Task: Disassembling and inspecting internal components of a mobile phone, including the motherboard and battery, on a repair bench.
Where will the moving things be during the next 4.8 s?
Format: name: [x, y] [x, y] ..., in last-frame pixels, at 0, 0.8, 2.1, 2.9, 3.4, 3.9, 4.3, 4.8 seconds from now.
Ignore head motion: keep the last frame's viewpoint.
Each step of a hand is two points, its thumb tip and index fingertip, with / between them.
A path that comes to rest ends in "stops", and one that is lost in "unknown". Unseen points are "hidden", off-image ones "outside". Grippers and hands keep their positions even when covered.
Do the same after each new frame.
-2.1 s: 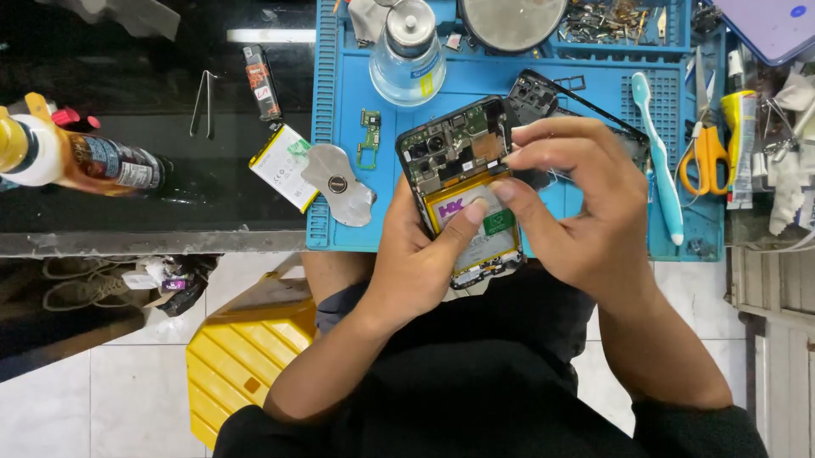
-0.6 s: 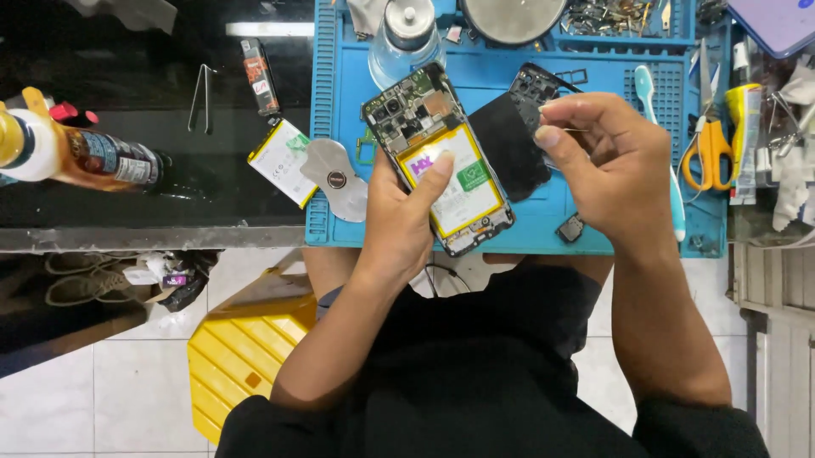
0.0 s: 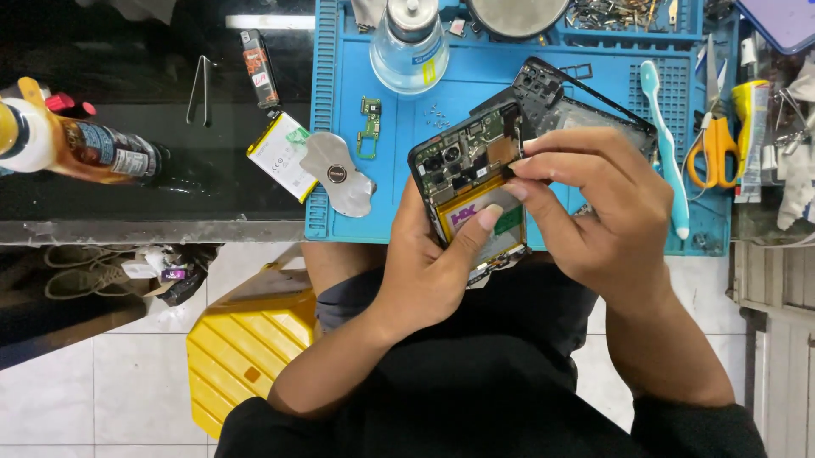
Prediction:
opened phone with yellow-edged battery: [472, 197] [477, 200] [488, 206] [492, 196] [484, 196] [480, 195] [484, 201] [505, 215]
left hand: [490, 212]/[475, 156] [497, 222]/[477, 159] [504, 224]/[491, 164] [501, 224]/[489, 185] [497, 219]/[482, 176] [500, 221]/[478, 159] [501, 231]/[483, 174] [504, 242]/[492, 200]
right hand: [513, 173]/[520, 172] [511, 185]/[530, 187] [516, 197]/[557, 170] [524, 189]/[571, 171] [546, 171]/[617, 138] [562, 167]/[620, 104] [568, 179]/[646, 161] [548, 199]/[612, 180]

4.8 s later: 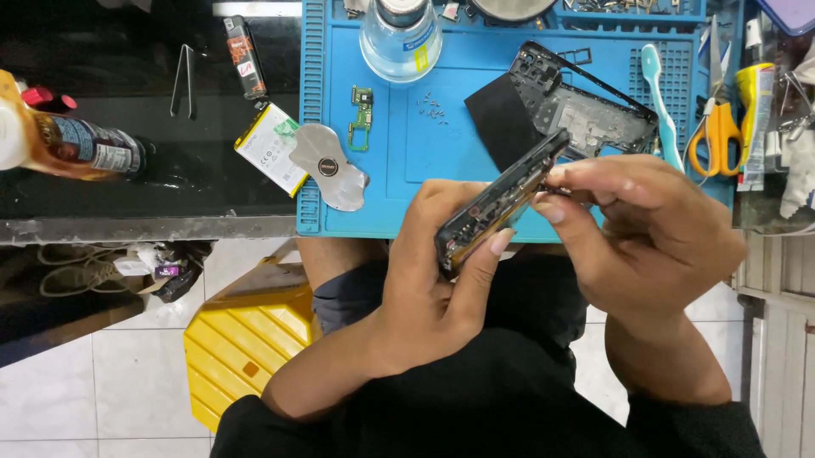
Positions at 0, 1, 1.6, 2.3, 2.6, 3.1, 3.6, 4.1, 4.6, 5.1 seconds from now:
opened phone with yellow-edged battery: [499, 210] [492, 207] [468, 185] [357, 134] [250, 143] [194, 158] [226, 152] [231, 153] [272, 156] [287, 157]
small green circuit board: [360, 117] [360, 117] [360, 117] [360, 117] [360, 117] [360, 117] [366, 121] [394, 146] [388, 175] [390, 172]
left hand: [498, 238]/[486, 195] [500, 237]/[487, 194] [485, 198]/[467, 144] [359, 134]/[325, 106] [245, 143]/[210, 122] [184, 158]/[152, 134] [209, 157]/[179, 134] [216, 160]/[188, 143] [273, 172]/[242, 152] [287, 172]/[251, 150]
right hand: [544, 192]/[611, 172] [547, 183]/[583, 169] [514, 155]/[530, 155] [559, 222]/[586, 185] [561, 195]/[576, 168] [372, 144]/[375, 115] [360, 139]/[380, 96] [407, 144]/[422, 104] [399, 182]/[418, 140] [409, 181]/[420, 141]

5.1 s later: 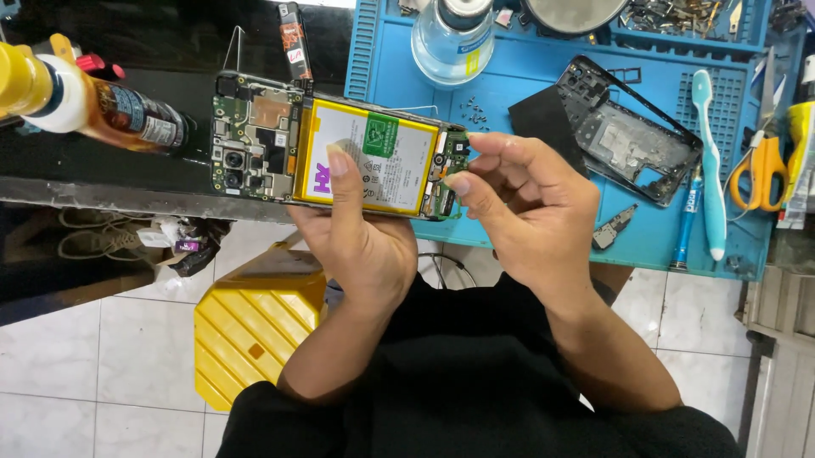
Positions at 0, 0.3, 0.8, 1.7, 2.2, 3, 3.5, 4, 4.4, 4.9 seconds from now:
opened phone with yellow-edged battery: [339, 145] [340, 148] [346, 146] [389, 151] [386, 156] [383, 161] [426, 159] [501, 267] [524, 266] [520, 274]
small green circuit board: [450, 172] [449, 171] [451, 170] [488, 208] [491, 206] [494, 198] [539, 161] [536, 211] [541, 215] [538, 239]
left hand: [339, 160]/[303, 135] [341, 161]/[303, 135] [332, 154]/[305, 126] [364, 165]/[337, 115] [365, 174]/[324, 124] [370, 180]/[324, 135] [353, 216]/[361, 135] [513, 236]/[514, 194] [515, 235]/[505, 207] [518, 223]/[514, 221]
right hand: [457, 181]/[473, 142] [462, 186]/[478, 149] [459, 207]/[486, 161] [518, 214]/[501, 150] [522, 196]/[502, 152] [518, 177]/[508, 150] [547, 169]/[528, 135] [558, 205]/[536, 163] [583, 218]/[567, 186] [576, 235]/[565, 211]

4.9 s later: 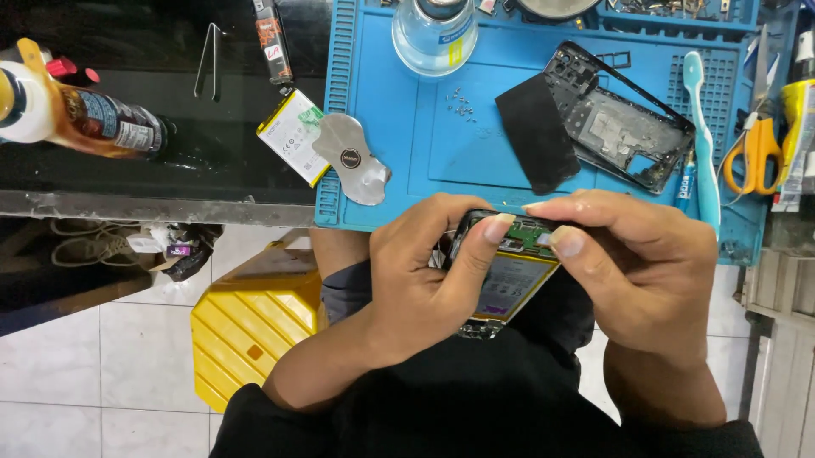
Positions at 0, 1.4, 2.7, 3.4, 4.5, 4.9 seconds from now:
opened phone with yellow-edged battery: [503, 272] [500, 274] [490, 322] [494, 341] stops
small green circuit board: [520, 237] [514, 234] [501, 264] [509, 286] stops
left hand: [497, 221]/[494, 218] [472, 220]/[483, 211] [506, 298]/[493, 241] [519, 320]/[512, 265] [483, 304]/[480, 275] [476, 303]/[480, 274]
right hand: [559, 229]/[548, 205] [566, 251]/[562, 195] [551, 275]/[538, 241] [540, 299]/[525, 278] [554, 321]/[535, 278] [537, 305]/[517, 280]

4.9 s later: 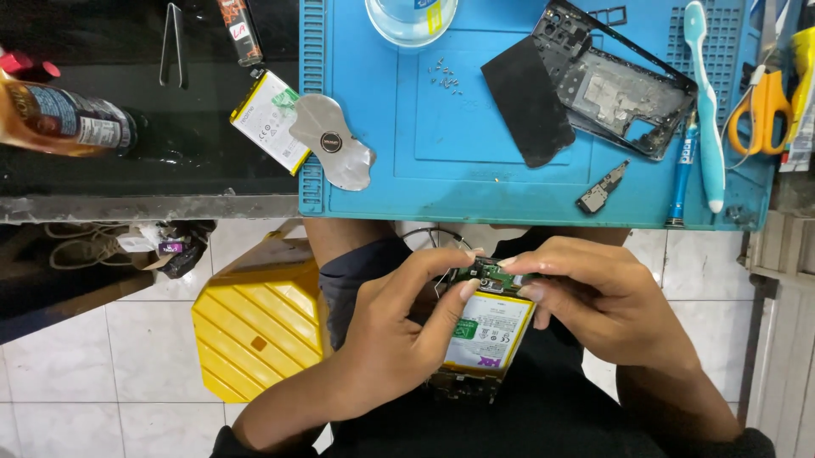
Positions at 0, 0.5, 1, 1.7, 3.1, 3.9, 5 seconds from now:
opened phone with yellow-edged battery: [485, 331] [485, 330] [482, 329] [482, 326] [478, 330] [482, 332] [513, 220]
left hand: [465, 291]/[468, 261] [469, 290]/[465, 263] [470, 278]/[457, 270] [475, 273]/[460, 268] [486, 268]/[471, 240] [483, 317]/[466, 219] [388, 230]/[377, 177]
right hand: [531, 288]/[509, 264] [534, 286]/[510, 268] [532, 287]/[514, 241] [543, 268]/[513, 252] [498, 279]/[489, 262] [506, 274]/[495, 269] [617, 158]/[601, 155]

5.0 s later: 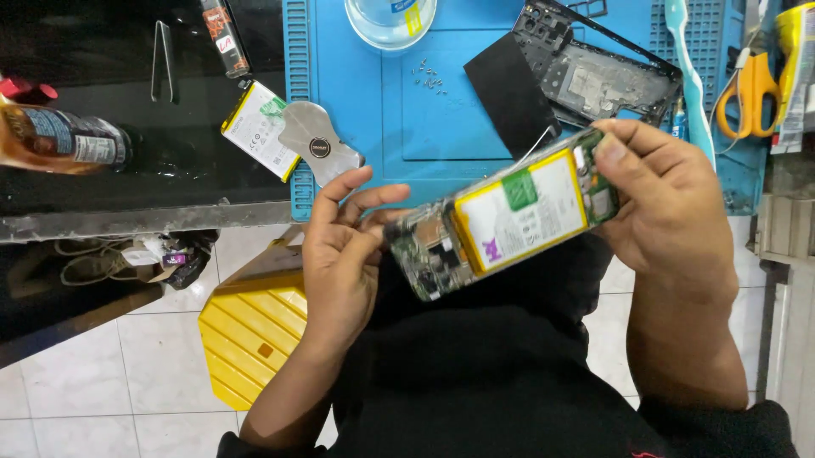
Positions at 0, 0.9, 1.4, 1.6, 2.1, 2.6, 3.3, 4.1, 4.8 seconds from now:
opened phone with yellow-edged battery: [503, 214] [411, 140] [446, 167] [447, 168] [451, 169] [449, 166] [460, 178] [447, 178] [457, 182]
small green circuit board: hidden [501, 205] [509, 245] [509, 248] [519, 259] [519, 269] [518, 306] [517, 278] [529, 286]
left hand: [380, 229]/[367, 178] [419, 127]/[434, 66] [446, 149]/[504, 98] [452, 155]/[508, 103] [474, 162]/[511, 110] [470, 168]/[527, 107] [480, 177]/[553, 120] [462, 168]/[518, 113] [481, 173]/[532, 116]
right hand: [602, 146]/[587, 145] [533, 192]/[536, 118] [509, 238]/[619, 227] [501, 249]/[625, 248] [476, 260]/[595, 252] [498, 272]/[607, 268] [509, 297]/[539, 299] [498, 255]/[601, 267] [473, 272]/[519, 309]

